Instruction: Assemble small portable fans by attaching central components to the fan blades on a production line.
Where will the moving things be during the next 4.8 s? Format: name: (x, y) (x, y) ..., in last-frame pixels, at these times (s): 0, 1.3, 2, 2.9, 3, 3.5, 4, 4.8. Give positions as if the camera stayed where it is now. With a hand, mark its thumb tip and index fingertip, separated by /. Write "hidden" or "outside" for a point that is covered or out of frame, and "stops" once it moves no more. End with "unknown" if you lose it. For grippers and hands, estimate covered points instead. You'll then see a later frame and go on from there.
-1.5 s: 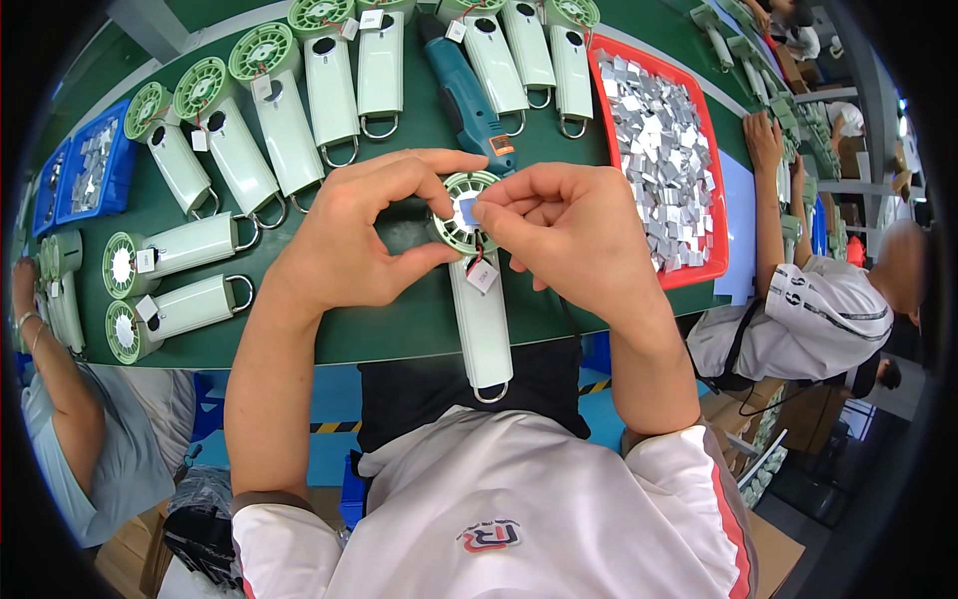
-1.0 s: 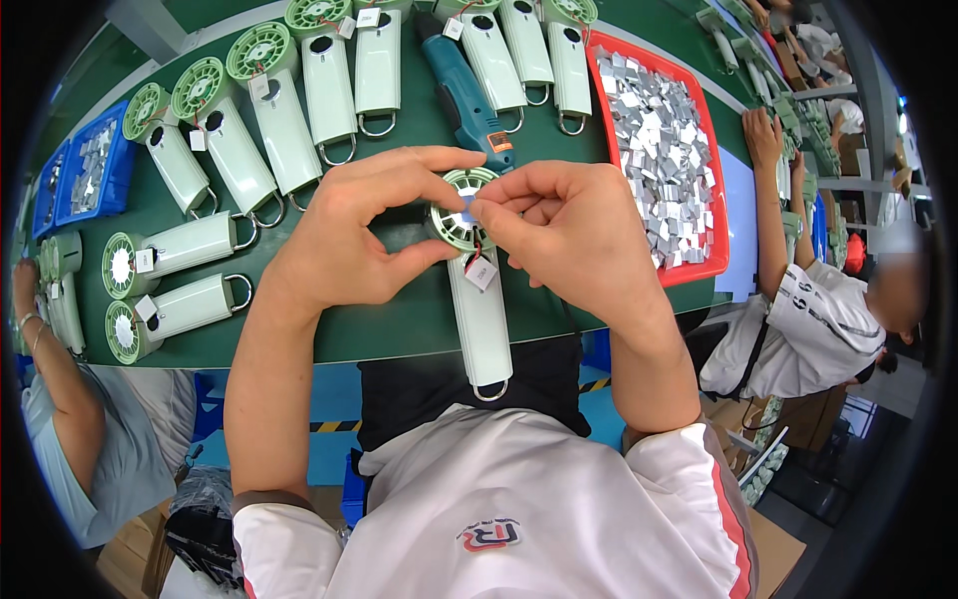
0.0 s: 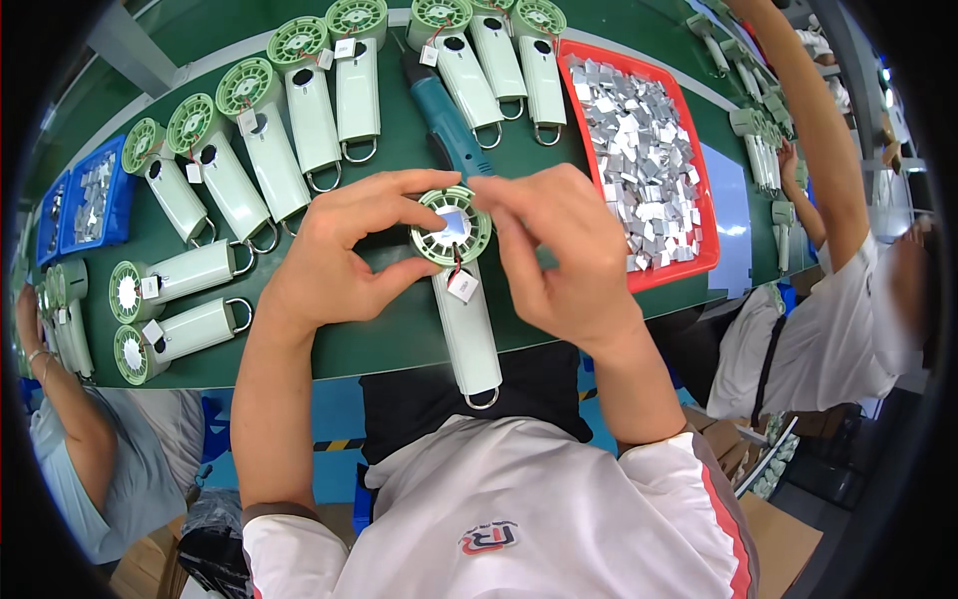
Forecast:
small blue square pad: (454, 222) (445, 223) (446, 221) (457, 220) (453, 221) (434, 225) (469, 223) (445, 221)
left hand: (427, 267)/(435, 225) (427, 268)/(432, 223) (429, 264)/(433, 222) (441, 260)/(444, 221) (440, 261)/(445, 223) (415, 267)/(420, 223) (443, 265)/(448, 226) (432, 266)/(441, 192)
right hand: (506, 207)/(482, 183) (482, 244)/(458, 223) (476, 231)/(464, 217) (491, 234)/(476, 223) (486, 234)/(470, 226) (471, 246)/(457, 223) (512, 265)/(504, 246) (486, 284)/(484, 265)

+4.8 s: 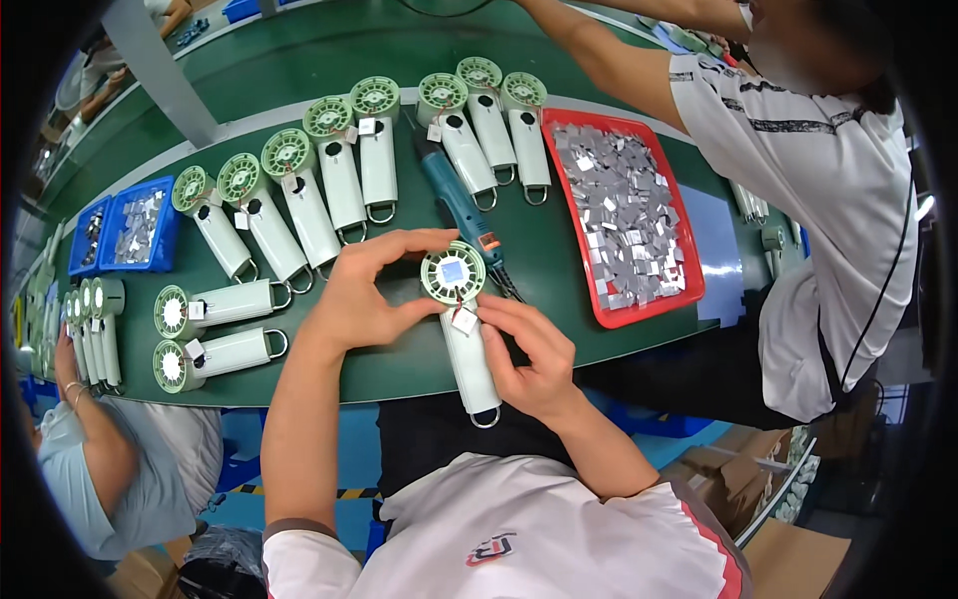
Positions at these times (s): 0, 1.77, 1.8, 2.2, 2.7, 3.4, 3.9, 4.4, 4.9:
small silver metal square: hidden (639, 299) (639, 299) (554, 307) (544, 305) (549, 299) (481, 282) (459, 290) (460, 291)
small blue square pad: (452, 273) (450, 284) (450, 284) (452, 284) (453, 284) (458, 291) (464, 290) hidden hidden
left hand: (442, 311)/(447, 249) (440, 324)/(442, 260) (439, 324)/(442, 259) (439, 321)/(444, 262) (439, 322)/(446, 258) (438, 322)/(453, 261) (452, 322)/(462, 252) stops
right hand: (488, 326)/(485, 308) (627, 291)/(635, 277) (628, 291)/(635, 277) (565, 310)/(562, 286) (554, 312)/(559, 287) (559, 314)/(554, 285) (500, 297)/(485, 275) (485, 302)/(468, 282) (485, 302)/(468, 284)

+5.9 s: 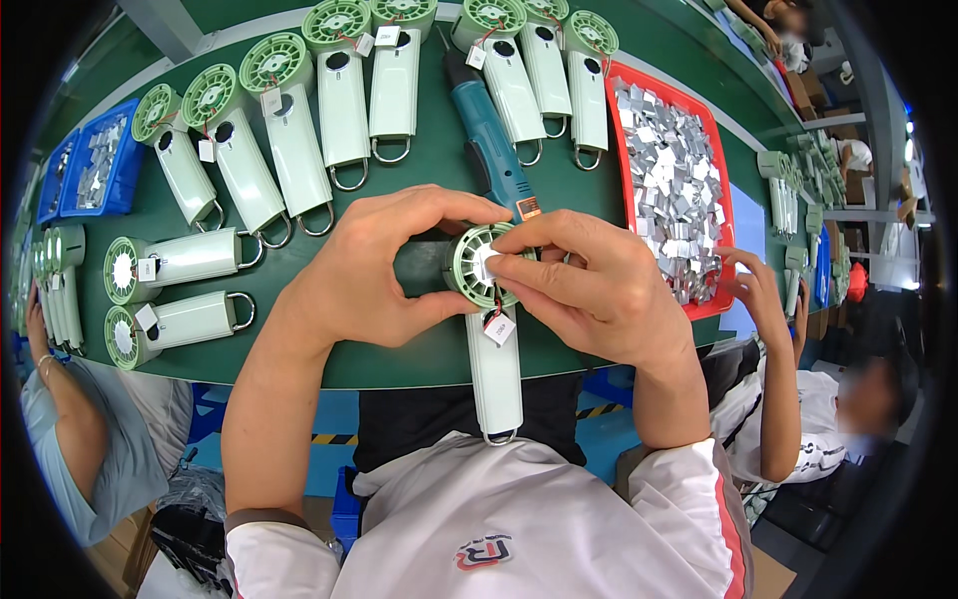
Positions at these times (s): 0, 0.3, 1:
left hand: (469, 306)/(494, 219) (471, 307)/(489, 229) (450, 303)/(476, 261)
right hand: (517, 284)/(499, 263) (518, 282)/(496, 262) (550, 279)/(507, 233)

